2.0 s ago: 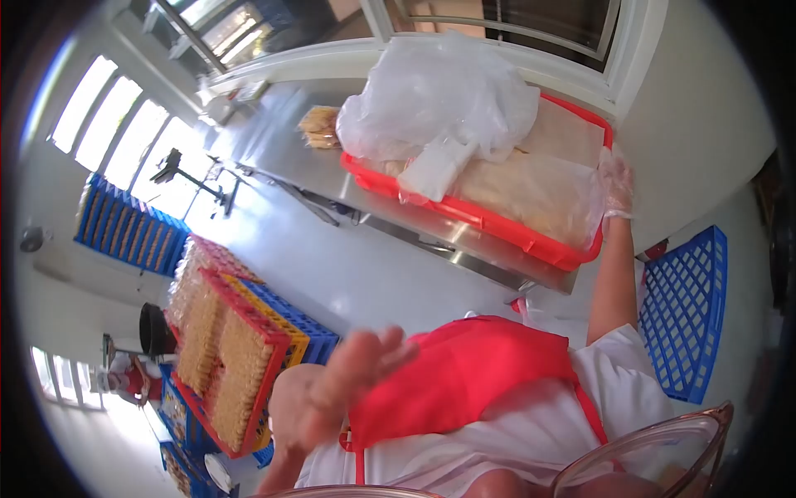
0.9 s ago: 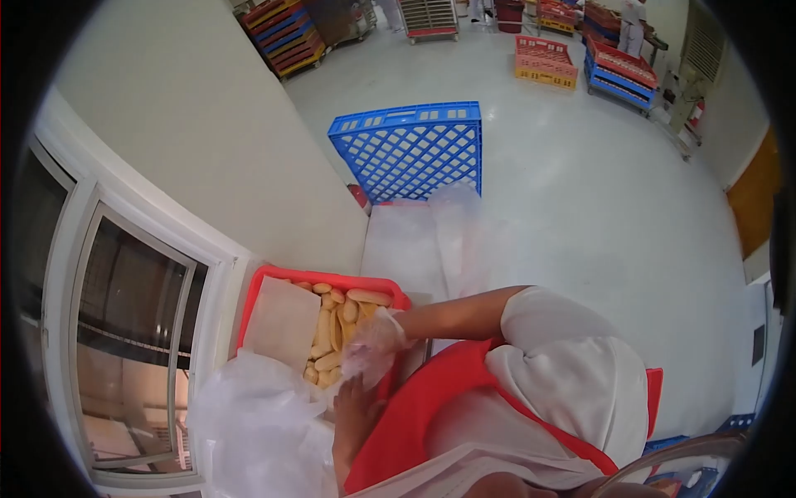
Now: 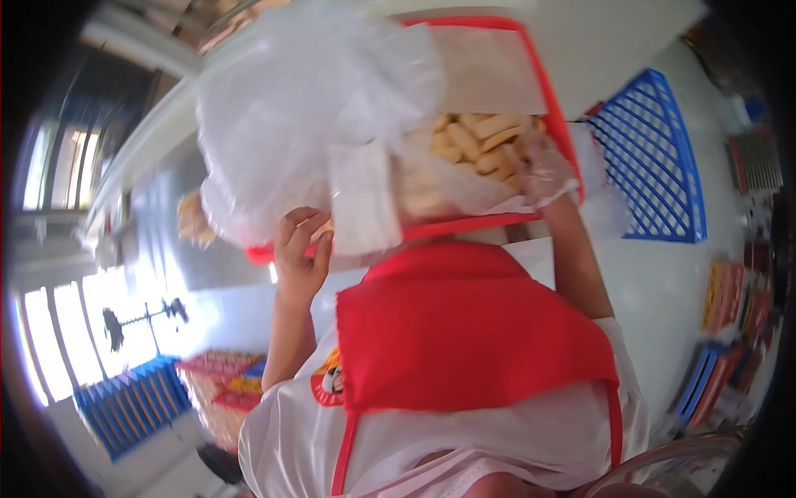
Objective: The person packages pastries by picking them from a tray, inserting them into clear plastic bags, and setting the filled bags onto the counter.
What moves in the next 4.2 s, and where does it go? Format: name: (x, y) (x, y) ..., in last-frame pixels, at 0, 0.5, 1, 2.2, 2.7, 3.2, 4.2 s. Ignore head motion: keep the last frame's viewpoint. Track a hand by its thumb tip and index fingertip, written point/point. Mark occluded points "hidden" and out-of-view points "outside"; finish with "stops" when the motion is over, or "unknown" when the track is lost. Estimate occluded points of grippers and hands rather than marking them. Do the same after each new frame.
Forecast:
stack of clear plastic bags: (363, 197) (366, 190) (340, 147) (312, 57) stops
clear plastic bag: hidden hidden hidden hidden (312, 62) (404, 142) (351, 141)
left hand: (332, 238)/(324, 215) (356, 251)/(351, 219) (304, 163)/(306, 143) (289, 107)/(298, 81) (322, 76)/(309, 84) (406, 163)/(398, 170) (346, 160)/(347, 158)
right hand: (514, 154)/(526, 132) (513, 157)/(517, 151) (517, 159)/(521, 154) (514, 159)/(517, 155) (519, 157)/(522, 141) (432, 180)/(429, 161) (515, 133)/(505, 121)

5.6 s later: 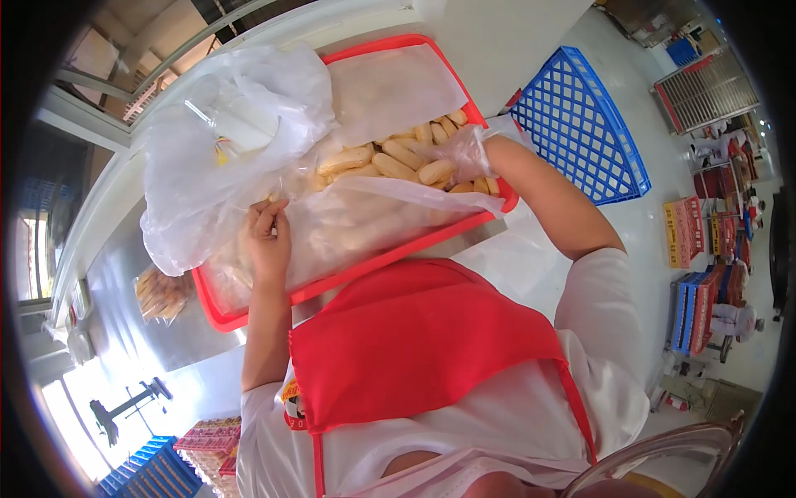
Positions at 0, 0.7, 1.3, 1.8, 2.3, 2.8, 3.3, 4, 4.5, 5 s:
clear plastic bag: (289, 184) (289, 184) (285, 184) (324, 174) (293, 204) (289, 254) (315, 228) (316, 237) (314, 234) (319, 219)
bunch of oblong pastries: (437, 171) (420, 164) (409, 156) (401, 181) (377, 204) (315, 210) (346, 197) (363, 183) (371, 184) (399, 187)
left hand: (279, 215)/(285, 203) (278, 216)/(282, 202) (281, 214)/(284, 201) (367, 182)/(372, 183) (362, 213)/(365, 195) (370, 226)/(375, 211) (287, 212)/(286, 200) (305, 215)/(306, 209) (304, 191)/(296, 190) (364, 177)/(368, 173)
right hand: (457, 186)/(431, 161) (425, 177)/(433, 169) (409, 175)/(424, 144) (424, 207)/(422, 176) (383, 228)/(370, 202) (355, 231)/(332, 215) (372, 203)/(358, 182) (388, 184)/(379, 165) (399, 187)/(391, 167) (430, 194)/(420, 169)

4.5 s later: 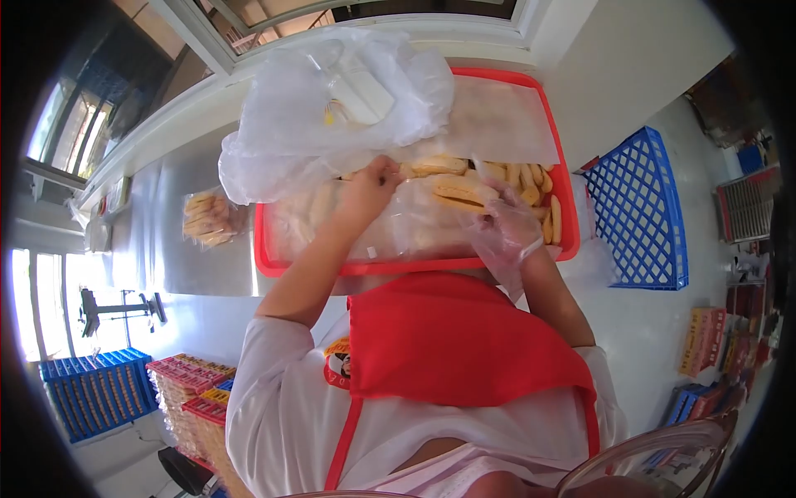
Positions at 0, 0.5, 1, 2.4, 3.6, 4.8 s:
clear plastic bag: (396, 218) (404, 207) (410, 186) (411, 187) (401, 185) (388, 188)
bunch of oblong pastries: (463, 193) (489, 203) (468, 202) (417, 191) (404, 190) (381, 190)
left hand: (401, 177)/(393, 173) (458, 185)/(461, 183) (466, 205)/(473, 190) (386, 185)/(399, 178) (400, 180)/(408, 167) (369, 176)/(381, 162)
right hand: (488, 204)/(484, 184) (513, 218)/(511, 194) (465, 237)/(451, 218) (441, 204)/(444, 177) (434, 222)/(431, 196) (519, 207)/(504, 194)

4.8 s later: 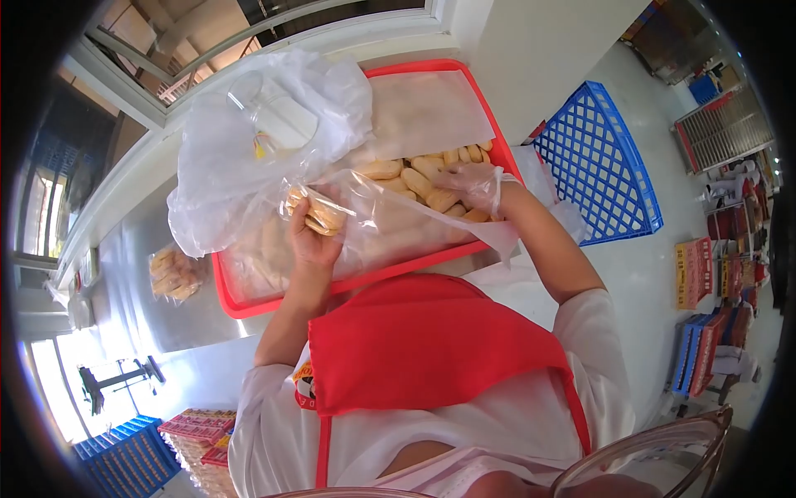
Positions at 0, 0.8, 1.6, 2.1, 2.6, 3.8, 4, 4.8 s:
clear plastic bag: (323, 209) (272, 200) (274, 205) (279, 203) (279, 202) (294, 193) (319, 189) (349, 184)
bunch of oblong pastries: (317, 213) (267, 210) (268, 212) (272, 209) (272, 208) (295, 198) (317, 193) (350, 197)
bunch of oblong pastries: (442, 197) (439, 192) (431, 186) (419, 182) (426, 179) (418, 186) (405, 199) (388, 165)
left hand: (302, 202)/(311, 185) (249, 207)/(259, 184) (252, 206)/(258, 188) (256, 201)/(264, 183) (258, 201)/(264, 184) (279, 190)/(287, 169) (303, 183)/(308, 160) (342, 191)/(340, 163)
right hand: (463, 194)/(444, 185) (460, 197)/(448, 176) (441, 195)/(438, 169) (436, 194)/(426, 175) (432, 191)/(436, 176) (424, 216)/(427, 186) (422, 226)/(418, 187) (401, 199)/(404, 151)

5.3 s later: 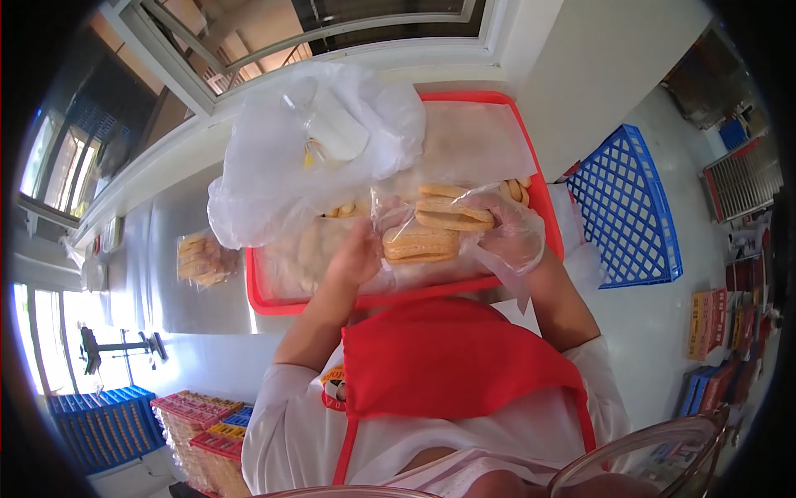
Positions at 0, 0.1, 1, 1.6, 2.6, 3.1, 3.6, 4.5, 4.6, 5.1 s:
translucent cover sheet: (321, 255) (321, 255) (321, 255) (321, 255) (321, 255) (321, 255) (321, 255) (321, 255) (321, 255) (379, 261)
clear plastic bag: (423, 227) (415, 225) (422, 218) (439, 236) (436, 258) (430, 268) (216, 279) (213, 294) (210, 282) (210, 287)
bunch of oblong pastries: (419, 244) (415, 240) (420, 235) (446, 255) (449, 273) (443, 280) (231, 275) (211, 288) (208, 279) (215, 295)
bunch of oblong pastries: (454, 209) (449, 207) (426, 201) (431, 222) (423, 260) (415, 277) (205, 286) stops
left hand: (361, 214)/(394, 201) (366, 204)/(389, 193) (396, 227)/(395, 197) (392, 239)/(424, 209) (412, 228)/(423, 228) (424, 251)/(430, 240) (215, 288)/(206, 263) (226, 283)/(206, 273) (224, 279)/(205, 269) (366, 230)/(362, 203)
right hand: (470, 236)/(467, 204) (462, 234)/(462, 204) (468, 204)/(461, 183) (449, 207)/(443, 195) (421, 231)/(417, 224) (425, 240)/(412, 219) (484, 194)/(486, 186) (466, 213)/(472, 203) (472, 213)/(475, 203) (453, 255)/(453, 246)

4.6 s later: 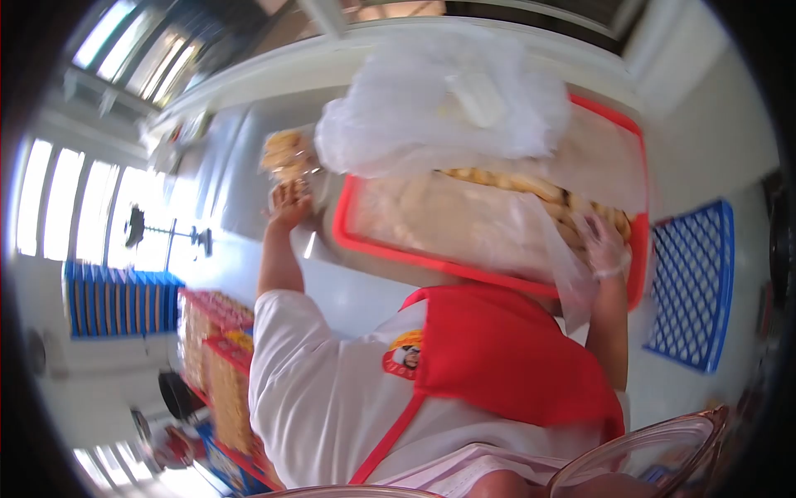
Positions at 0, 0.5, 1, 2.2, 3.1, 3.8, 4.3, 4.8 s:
translucent cover sheet: (466, 227) (505, 238) (515, 257) (507, 238) (495, 232) (526, 257) stops
bunch of oblong pastries: (292, 193) (297, 211) stops
bunch of oblong pastries: hidden hidden hidden (546, 235) (549, 228) (584, 192) (541, 220) (539, 227)
left hand: (310, 199)/(292, 182) (487, 201)/(493, 174) (498, 254)/(506, 229) (524, 263)/(530, 258) (516, 264)/(523, 259) (511, 203)/(529, 194) (507, 209)/(511, 203) (474, 123)/(471, 119)
right hand: (583, 225)/(589, 216) (557, 258)/(557, 249) (537, 209)/(547, 186) (567, 246)/(560, 224) (559, 236)/(552, 214) (578, 212)/(586, 198) (543, 246)/(545, 221) (543, 250)/(548, 223)

